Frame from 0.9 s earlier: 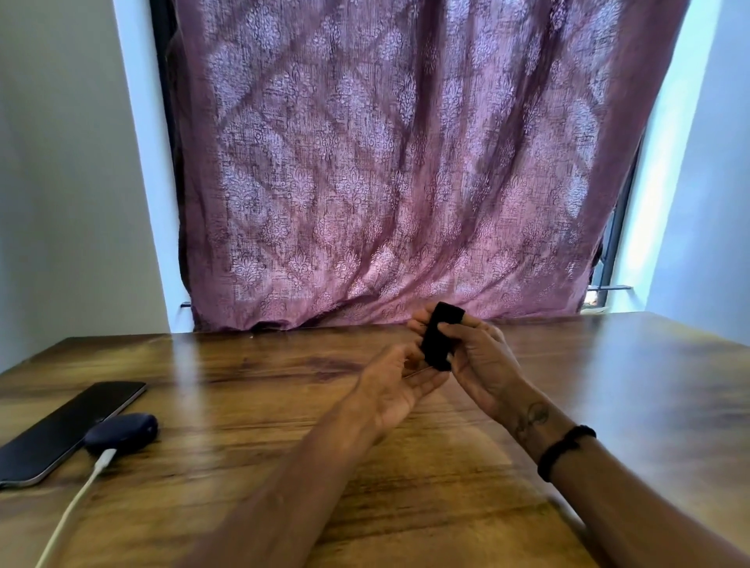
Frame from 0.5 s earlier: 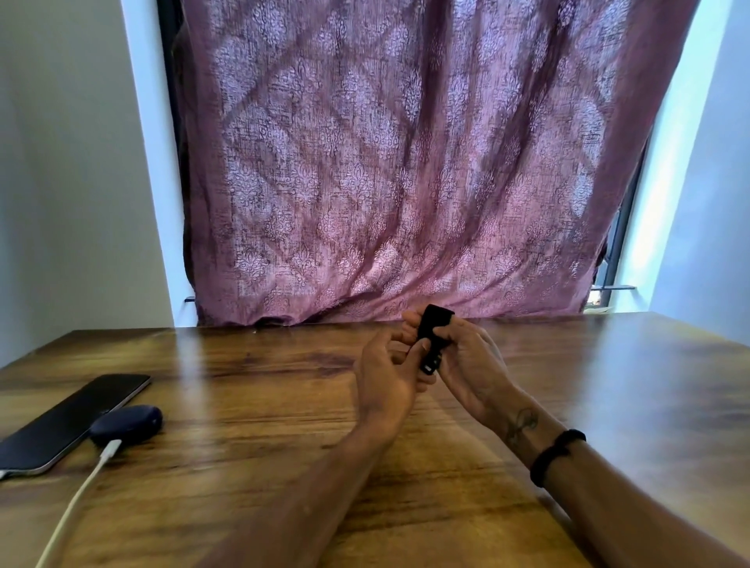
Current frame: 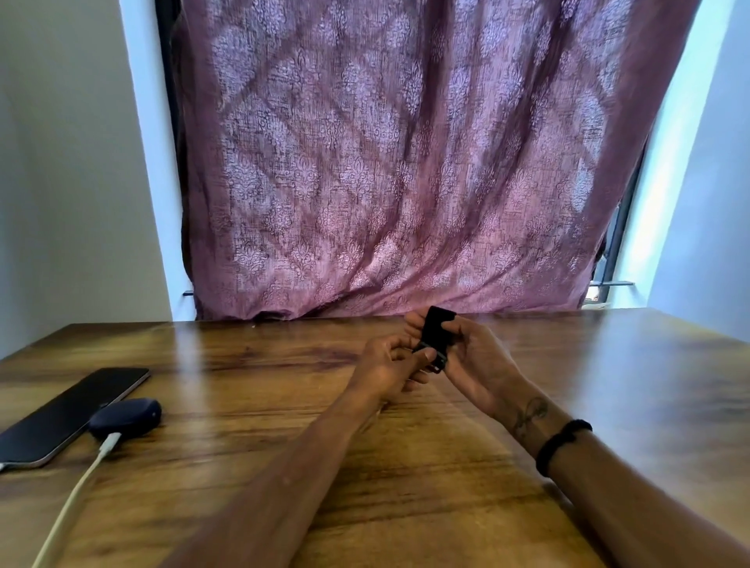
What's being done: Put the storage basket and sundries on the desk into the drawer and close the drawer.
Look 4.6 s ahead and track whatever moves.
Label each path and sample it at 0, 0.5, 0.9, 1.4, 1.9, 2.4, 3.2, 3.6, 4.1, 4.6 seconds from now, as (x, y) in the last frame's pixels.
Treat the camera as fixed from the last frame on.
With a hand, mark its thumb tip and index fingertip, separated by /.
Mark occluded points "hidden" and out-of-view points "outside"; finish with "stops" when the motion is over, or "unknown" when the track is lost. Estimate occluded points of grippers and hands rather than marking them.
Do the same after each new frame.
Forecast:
small black device: (437, 337) (426, 332) (456, 364) (538, 422) outside hidden hidden hidden hidden hidden
left hand: (433, 352)/(425, 350) (441, 344)/(425, 340) (443, 371)/(441, 356) (502, 393)/(495, 376) outside outside outside unknown
right hand: (441, 326)/(420, 317) (453, 324)/(449, 334) (441, 332)/(432, 346) (541, 383)/(525, 371) outside outside outside unknown

